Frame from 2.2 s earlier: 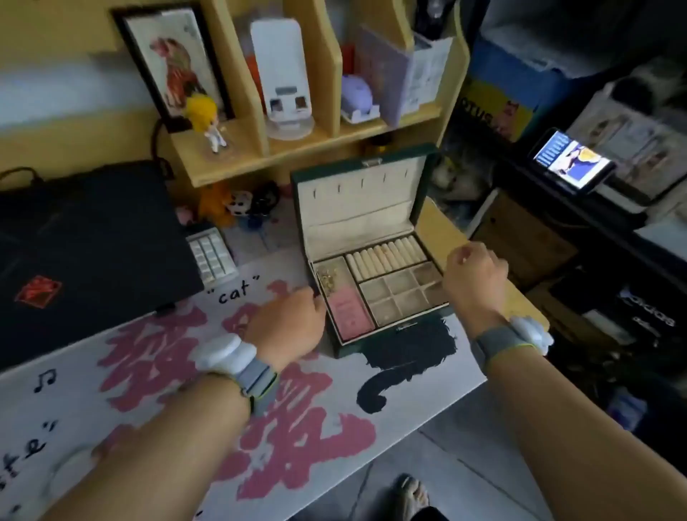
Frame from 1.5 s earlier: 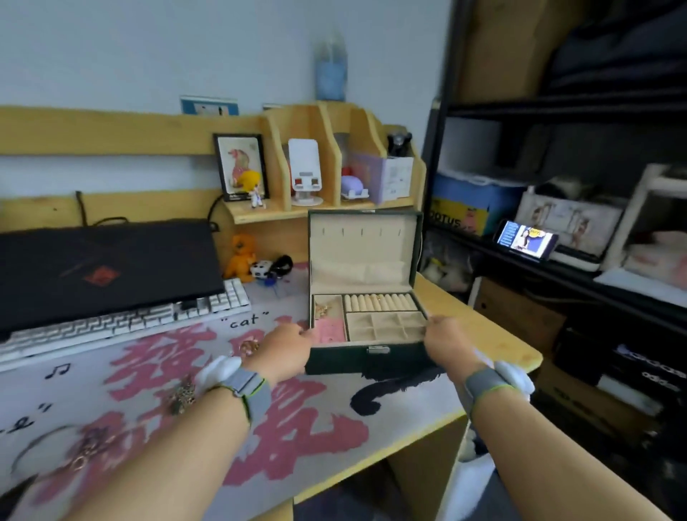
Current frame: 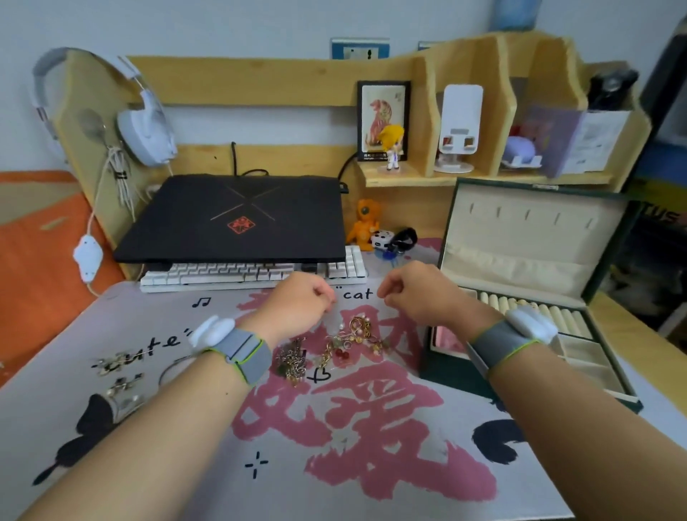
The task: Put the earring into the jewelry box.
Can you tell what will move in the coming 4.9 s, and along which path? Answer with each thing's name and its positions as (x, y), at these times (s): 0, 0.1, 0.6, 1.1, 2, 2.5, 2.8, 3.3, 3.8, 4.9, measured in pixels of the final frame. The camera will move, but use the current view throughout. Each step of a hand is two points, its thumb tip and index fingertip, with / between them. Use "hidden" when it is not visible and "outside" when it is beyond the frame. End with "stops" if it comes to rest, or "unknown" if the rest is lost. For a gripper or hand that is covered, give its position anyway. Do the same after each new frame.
silver bow earring with pearl drop: (342, 325) (342, 325) (342, 325) (339, 324) (354, 296) (341, 285) (336, 290) (321, 285) (322, 286) (326, 289)
gold dangling earring: (327, 352) (327, 352) (327, 352) (327, 352) (327, 352) (327, 352) (327, 352) (327, 352) (325, 354) (327, 290)
left hand: (327, 292)/(340, 299) (334, 301)/(347, 303) (327, 307)/(341, 309) (324, 309)/(341, 312) (349, 294)/(354, 285) (337, 293)/(350, 291) (322, 282)/(326, 283) (315, 269)/(326, 266) (317, 273)/(328, 270) (317, 281)/(325, 282)
right hand: (388, 295)/(379, 296) (380, 293)/(369, 293) (362, 309)/(349, 309) (360, 311)/(357, 311) (363, 269)/(361, 270) (361, 266)/(359, 267) (369, 295)/(366, 299) (336, 327)/(327, 332) (338, 331)/(335, 334) (346, 265)/(345, 267)

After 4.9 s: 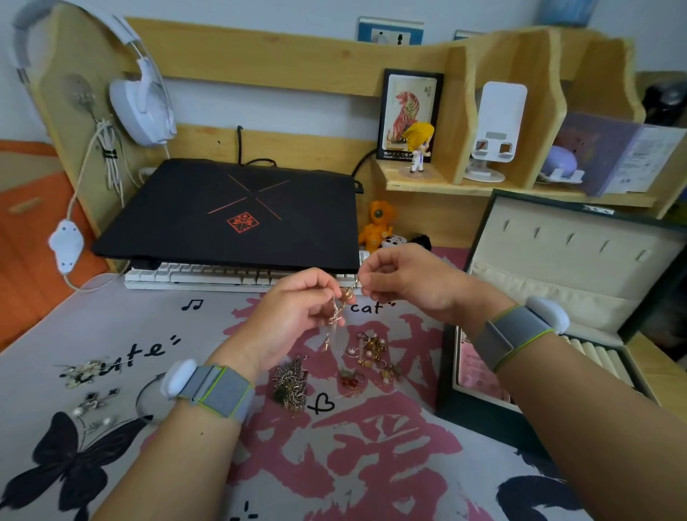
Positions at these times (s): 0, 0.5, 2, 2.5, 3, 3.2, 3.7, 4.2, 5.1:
silver bow earring with pearl drop: (336, 304) (332, 325) (315, 299) (320, 306) (323, 305) (320, 305) (334, 312) (340, 316) (344, 329)
gold dangling earring: (339, 309) (349, 295) (325, 296) (332, 316) (343, 315) (352, 309) (356, 311) (358, 304) (360, 305)
left hand: (326, 295)/(337, 299) (327, 304)/(337, 310) (314, 278)/(325, 278) (318, 282)/(331, 281) (321, 286)/(332, 286) (318, 287)/(330, 288) (325, 285)/(344, 286) (334, 291)/(352, 294) (338, 307)/(357, 312)
right hand: (361, 280)/(359, 282) (368, 260)/(358, 258) (355, 317)/(340, 294) (355, 308)/(346, 294) (343, 318)/(337, 311) (354, 310)/(346, 308) (356, 312)/(353, 313) (362, 304)/(357, 306) (361, 299)/(357, 304)

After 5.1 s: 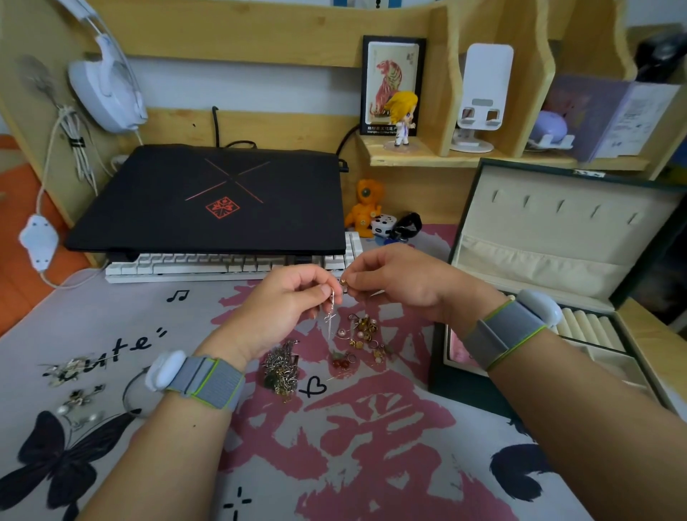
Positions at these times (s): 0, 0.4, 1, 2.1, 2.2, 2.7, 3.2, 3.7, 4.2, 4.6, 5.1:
silver bow earring with pearl drop: (332, 312) (321, 301) (320, 302) (390, 277) (405, 274) (495, 276) (472, 276) (472, 285) (475, 289) (471, 289) (466, 291)
gold dangling earring: (347, 286) (345, 281) (340, 285) (411, 263) (431, 261) (523, 262) (526, 303) (548, 333) (526, 325) (516, 339) (534, 342)
left hand: (325, 289)/(344, 293) (314, 280)/(330, 284) (320, 281)/(334, 285) (388, 249)/(404, 258) (403, 244)/(419, 255) (493, 250)/(511, 259) (465, 248)/(485, 256) (464, 254)/(483, 263) (466, 256)/(485, 266) (459, 258)/(478, 267) (458, 262)/(477, 271)
right hand: (349, 280)/(345, 285) (352, 274)/(346, 278) (347, 275)/(337, 280) (430, 265)/(413, 263) (436, 264)/(419, 262) (521, 257)/(516, 260) (540, 303)/(539, 298) (556, 327)/(551, 321) (538, 320)/(536, 315) (533, 332)/(527, 331) (549, 335)/(534, 324)

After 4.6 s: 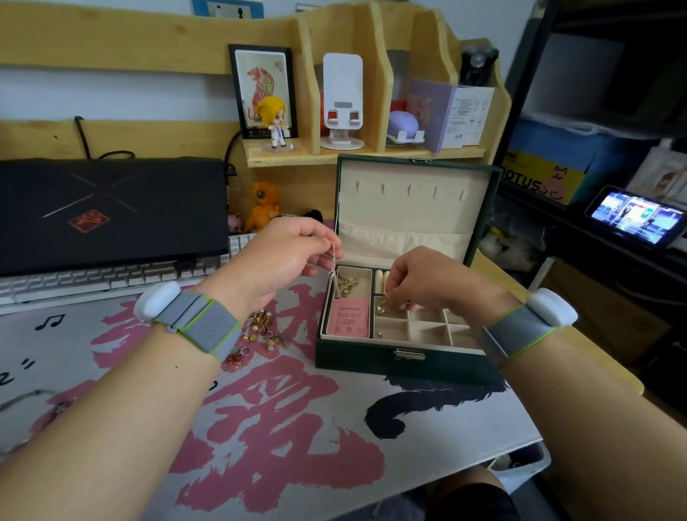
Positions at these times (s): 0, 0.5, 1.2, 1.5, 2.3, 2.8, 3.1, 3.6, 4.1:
silver bow earring with pearl drop: (335, 269) (331, 271) (290, 273) (175, 298) (195, 309) (182, 308) (183, 305) (177, 307) (185, 313)
silver bow earring with pearl drop: (235, 327) (235, 327) (235, 327) (235, 327) (235, 327) (235, 327) (237, 327) (234, 328) (246, 268)
left hand: (322, 242)/(339, 248) (320, 246)/(337, 252) (270, 243)/(289, 248) (162, 277)/(178, 273) (184, 287)/(197, 281) (175, 289)/(187, 283) (174, 289)/(186, 283) (171, 290)/(182, 285) (176, 292)/(191, 290)
right hand: (397, 298)/(392, 298) (408, 298)/(395, 291) (378, 277)/(364, 278) (239, 305)/(230, 305) (254, 307)/(242, 309) (253, 305)/(245, 309) (243, 317)/(240, 318) (232, 314)/(237, 318) (247, 247)/(244, 254)

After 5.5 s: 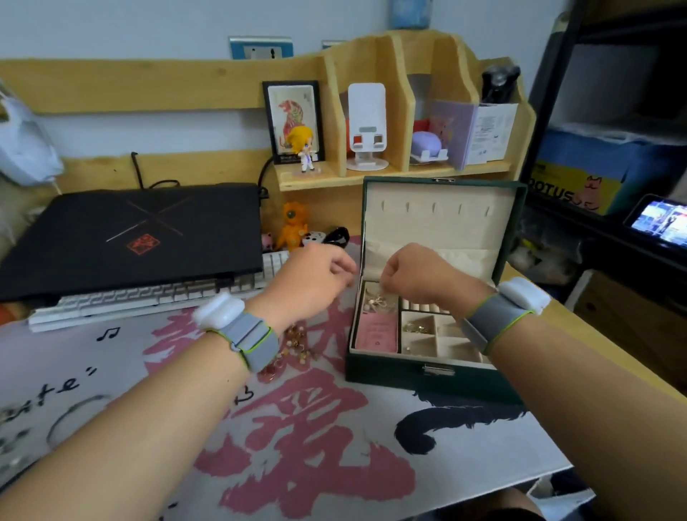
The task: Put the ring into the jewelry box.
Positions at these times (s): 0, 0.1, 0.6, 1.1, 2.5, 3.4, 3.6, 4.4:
left hand: (344, 270)/(357, 272) (320, 270)/(329, 274) (249, 353)/(250, 357) (269, 370)/(266, 365) (257, 333)/(273, 327) (237, 321)/(245, 324) (232, 315)/(239, 320) (238, 319)/(245, 322)
right hand: (385, 279)/(387, 287) (376, 270)/(378, 279) (303, 346)/(298, 347) (294, 359)/(301, 363) (276, 328)/(278, 339) (265, 322)/(265, 327) (270, 346)/(267, 345) (278, 347)/(268, 347)

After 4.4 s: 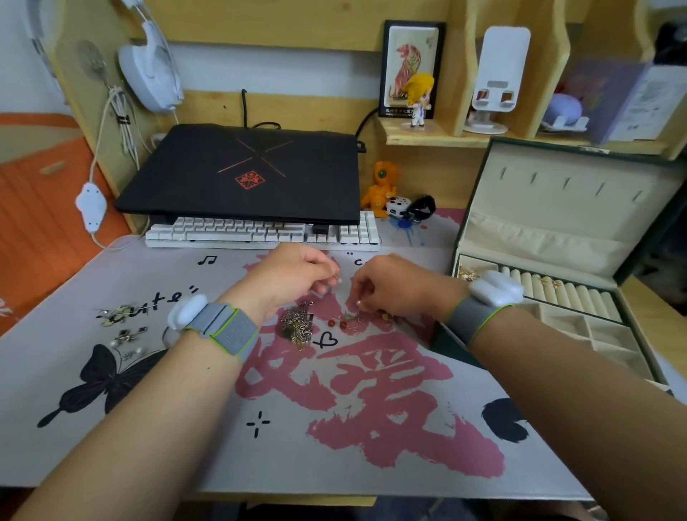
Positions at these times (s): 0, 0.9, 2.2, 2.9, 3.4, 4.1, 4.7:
small pearl stud earring: (336, 281) (330, 271) (339, 282) (346, 279) (491, 237) (640, 317) (623, 347)
small gold stud earring: hidden (390, 316) (392, 316) (391, 287) (544, 232) (677, 307) (663, 349)
left hand: (330, 269)/(336, 273) (320, 267)/(330, 270) (332, 275)/(338, 272) (342, 275)/(349, 274) (487, 232)/(494, 239) (637, 323)/(639, 317) (624, 346)/(627, 350)
right hand: (362, 304)/(352, 303) (346, 276)/(343, 273) (399, 315)/(399, 311) (399, 289)/(392, 284) (541, 237)/(538, 220) (656, 309)/(650, 298) (639, 350)/(642, 339)

